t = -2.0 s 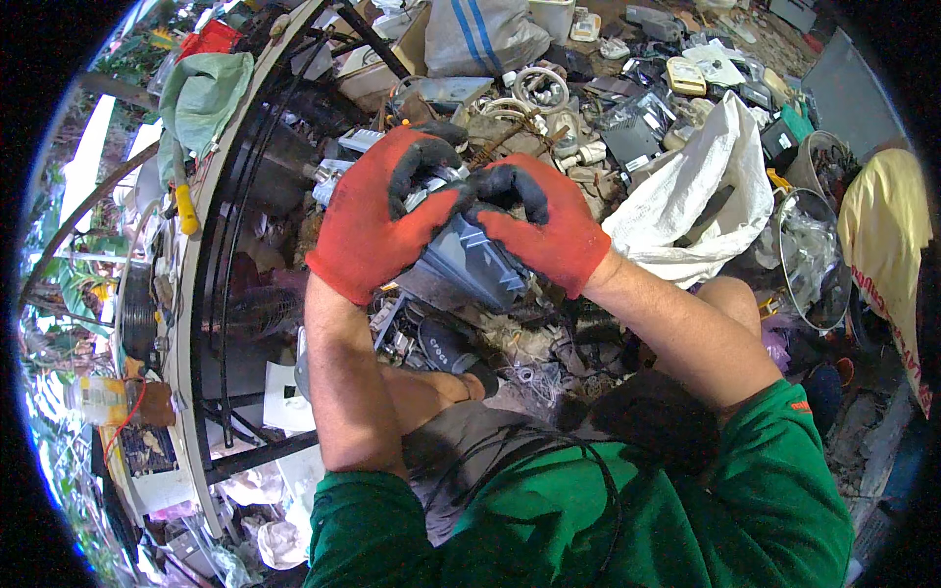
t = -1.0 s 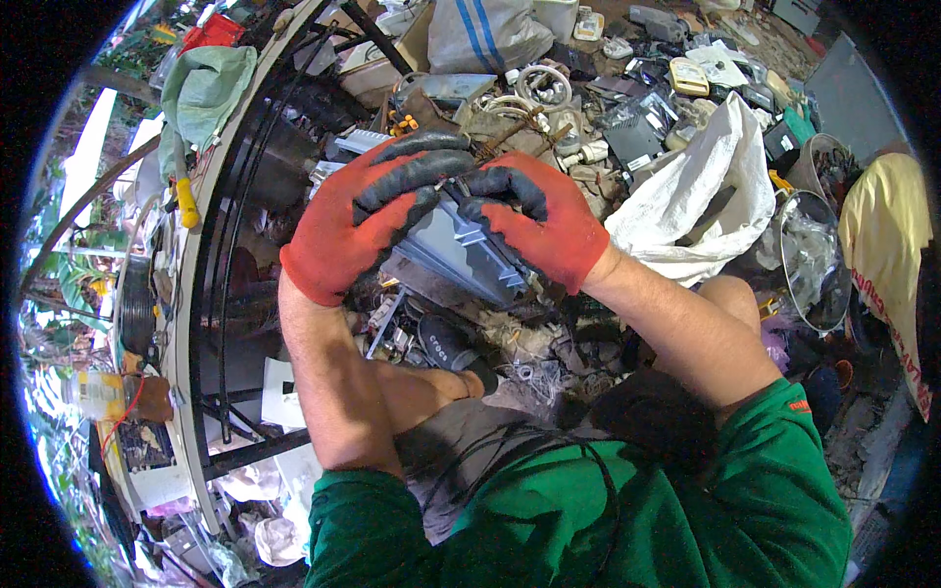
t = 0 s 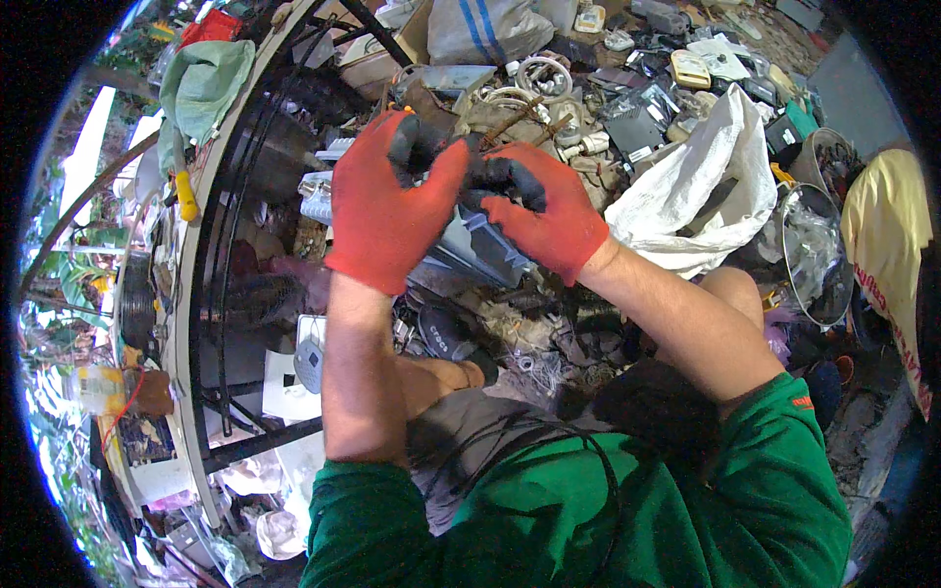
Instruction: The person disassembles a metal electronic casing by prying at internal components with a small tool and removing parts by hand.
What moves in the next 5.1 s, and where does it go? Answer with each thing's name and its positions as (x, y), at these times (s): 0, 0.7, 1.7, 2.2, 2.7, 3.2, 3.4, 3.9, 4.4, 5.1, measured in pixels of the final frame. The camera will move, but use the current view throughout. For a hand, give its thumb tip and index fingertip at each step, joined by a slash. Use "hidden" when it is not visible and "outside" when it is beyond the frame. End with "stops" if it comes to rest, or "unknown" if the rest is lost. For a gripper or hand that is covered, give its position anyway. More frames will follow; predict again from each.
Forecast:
gray finned metal electronic casing: (453, 238) (446, 215) (449, 222) (445, 221) (449, 223) (434, 221) (436, 217) stops
left hand: (449, 157)/(430, 132) (410, 159)/(448, 121) (422, 166)/(430, 139) (418, 167)/(433, 139) (450, 137)/(428, 119) (431, 133)/(414, 116) (436, 131)/(421, 109) (427, 132)/(407, 109) (411, 147)/(421, 112) (413, 142)/(414, 110)
right hand: (487, 209)/(483, 168) (481, 194)/(475, 162) (476, 196)/(471, 152) (477, 198)/(471, 153) (475, 203)/(470, 149) (471, 209)/(485, 143) (465, 213)/(477, 149) (467, 216)/(464, 164) (473, 215)/(469, 165) (468, 209)/(479, 151)

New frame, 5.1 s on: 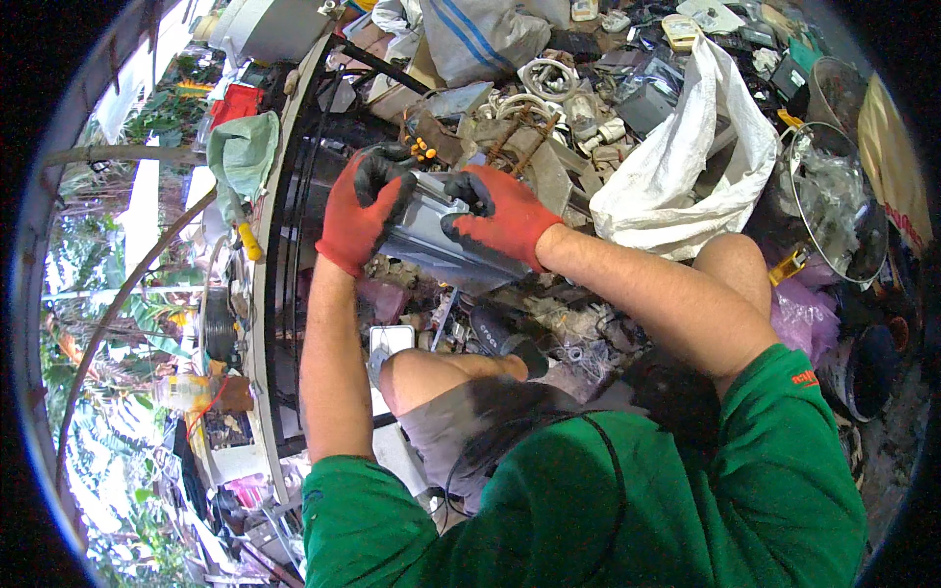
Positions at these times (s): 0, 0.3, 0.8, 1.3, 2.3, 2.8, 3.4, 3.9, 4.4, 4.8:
left hand: (398, 181)/(395, 156) (397, 177)/(394, 160) (389, 203)/(400, 175) (388, 206)/(395, 177) (384, 182)/(386, 163) (396, 187)/(398, 157) (398, 189)/(394, 173) (385, 203)/(399, 179) (398, 183)/(398, 164) (394, 168)/(396, 153)
right hand: (453, 224)/(462, 172) (453, 217)/(455, 175) (452, 209)/(449, 180) (450, 213)/(446, 184) (445, 211)/(442, 185) (452, 206)/(451, 179) (452, 212)/(447, 189) (453, 208)/(453, 182) (450, 212)/(457, 177) (453, 209)/(454, 185)

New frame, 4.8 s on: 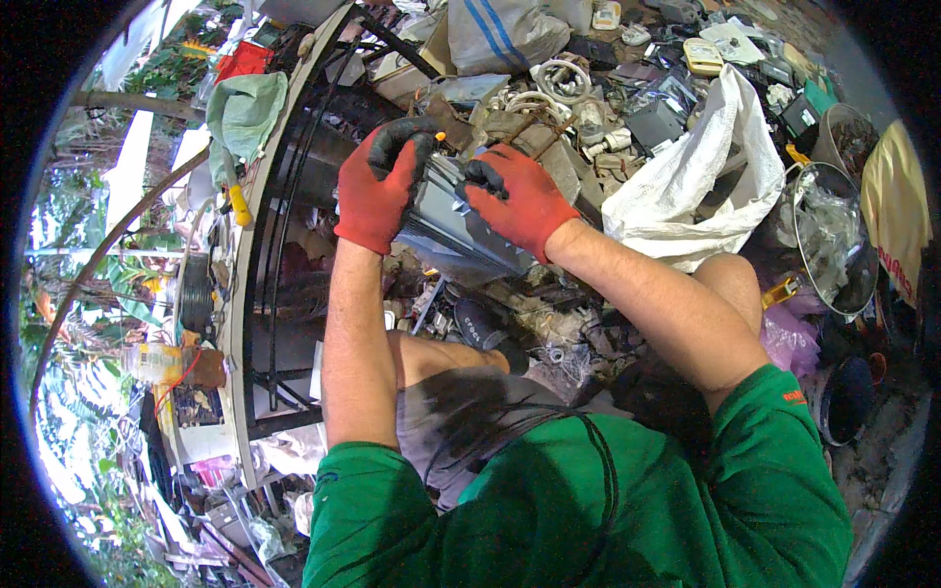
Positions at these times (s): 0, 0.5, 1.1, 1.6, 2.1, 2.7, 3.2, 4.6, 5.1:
gray finned metal electronic casing: (438, 219) (434, 219) (439, 223) (434, 232) (407, 210) (431, 193) (396, 215) (467, 238) (389, 245)
small metal hex key: (441, 181) (430, 181) (452, 157) (457, 160) hidden hidden (436, 103) hidden hidden
left hand: (416, 143)/(419, 128) (395, 143)/(396, 128) (418, 135)/(415, 122) (409, 140)/(407, 129) (445, 122)/(427, 103) (480, 105)/(479, 95) (425, 130)/(413, 117) (445, 197)/(416, 161) (328, 274)/(317, 247)
right hand: (469, 194)/(472, 169) (466, 205)/(479, 157) (485, 185)/(487, 173) (490, 180)/(490, 160) (520, 50)/(513, 39) (187, 167)/(205, 142) (458, 122)/(451, 67) (509, 283)/(521, 252) (508, 195)/(483, 228)

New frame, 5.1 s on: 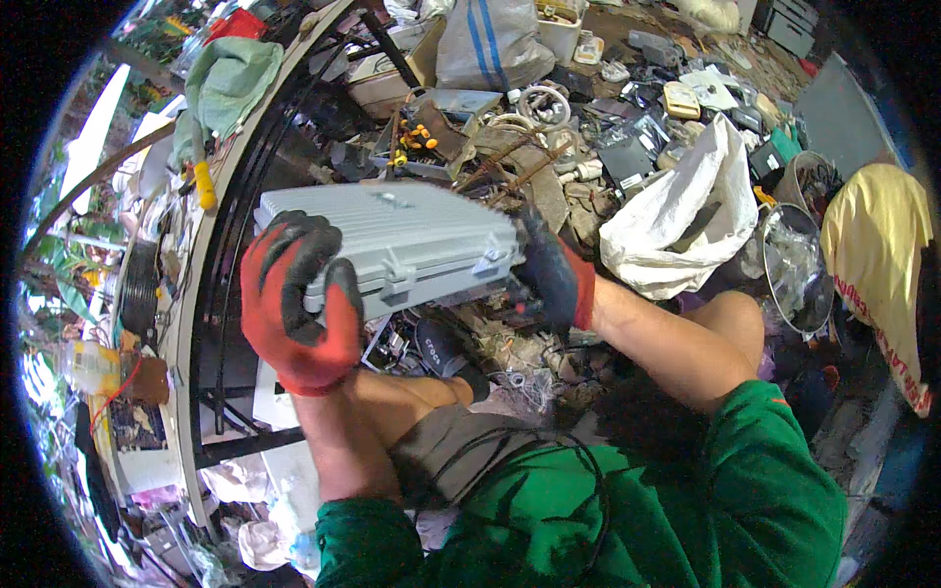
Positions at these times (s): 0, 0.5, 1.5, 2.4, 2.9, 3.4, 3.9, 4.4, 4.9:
gray finned metal electronic casing: (397, 247) (422, 167) (435, 217) (432, 220) (428, 221) stops
left hand: (333, 270)/(327, 233) (329, 261)/(343, 228) (446, 289)/(431, 283) (479, 275)/(468, 181) (489, 259)/(473, 178) (492, 262)/(476, 180) (503, 256)/(486, 182) stops
right hand: (521, 210)/(484, 242) (556, 146)/(550, 129) (505, 256)/(482, 174) (548, 237)/(531, 220) (536, 233)/(523, 211) (533, 243)/(531, 220) (539, 236)/(540, 213) (535, 240)/(528, 219) (543, 239)/(538, 225)

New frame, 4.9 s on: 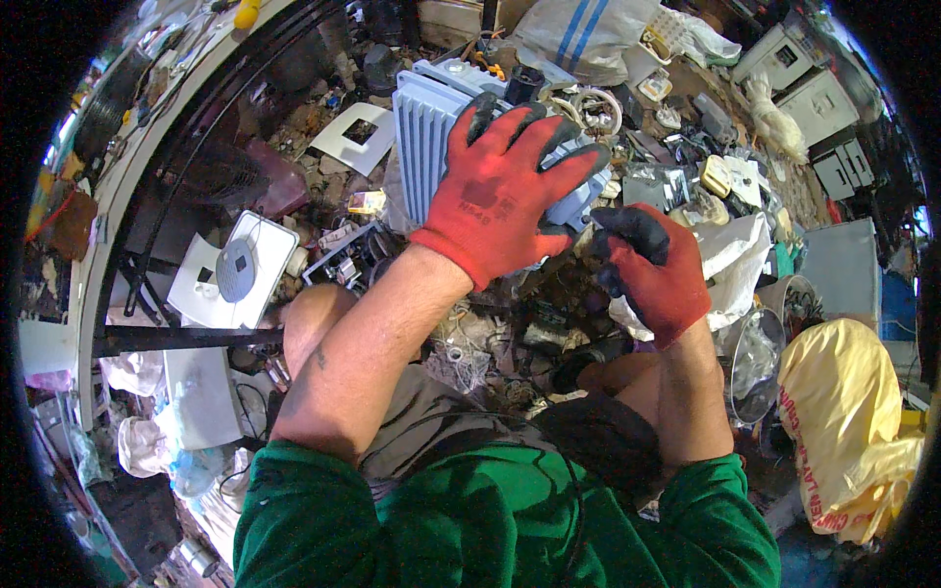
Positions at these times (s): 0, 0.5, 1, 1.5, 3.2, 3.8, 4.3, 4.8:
gray finned metal electronic casing: (493, 165) (493, 163) (492, 162) (496, 157) (507, 158) (504, 158) (510, 158) (528, 162)
small metal hex key: (587, 219) (592, 218) (591, 225) hidden (579, 207) (590, 208) (559, 249) (554, 232)
left hand: (562, 238)/(594, 159) (564, 239)/(594, 159) (568, 238)/(594, 159) (577, 236)/(603, 156) (549, 240)/(573, 161) (542, 239)/(572, 161) (527, 235)/(562, 164) (521, 222)/(550, 152)
right hand: (609, 245)/(606, 228) (621, 230)/(611, 218) (598, 236)/(614, 218) (596, 247)/(613, 213) (614, 183)/(588, 175) (635, 213)/(631, 205) (560, 318)/(575, 314) (534, 312)/(547, 300)

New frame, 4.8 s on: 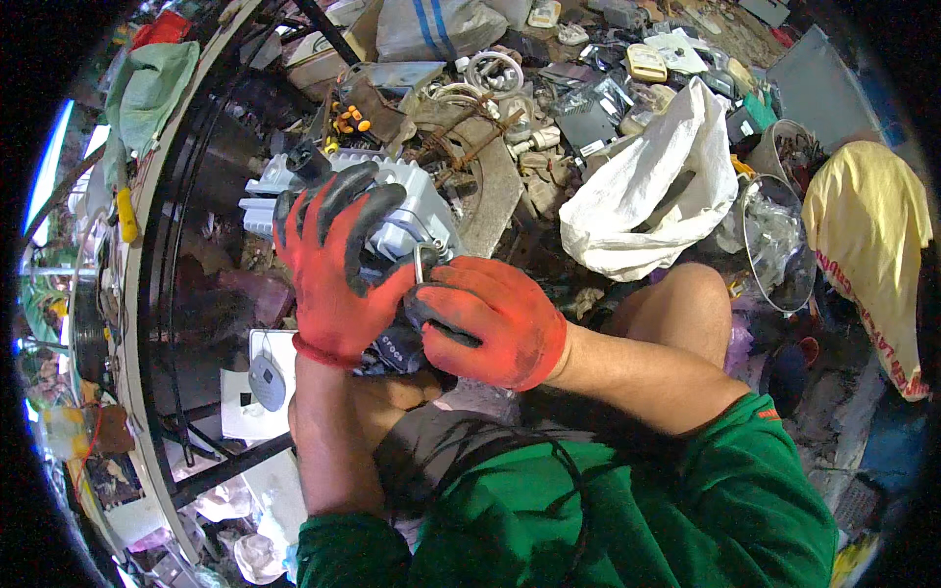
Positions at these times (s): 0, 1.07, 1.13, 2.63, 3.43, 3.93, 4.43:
gray finned metal electronic casing: (368, 213) (371, 209) (369, 210) (370, 207) (361, 202) (345, 210) (350, 220)
small metal hex key: (419, 265) (423, 266) (422, 263) (428, 247) (431, 246) (437, 262) (472, 227)
left hand: (402, 264)/(376, 193) (393, 273)/(385, 217) (388, 271)/(379, 216) (398, 257)/(368, 197) (408, 235)/(365, 164) (423, 237)/(380, 174) (420, 235)/(371, 167)
right hand: (446, 344)/(438, 336) (436, 340)/(423, 299) (437, 340)/(426, 296) (428, 325)/(434, 287) (428, 310)/(437, 279) (442, 325)/(439, 279) (514, 208)/(502, 191)

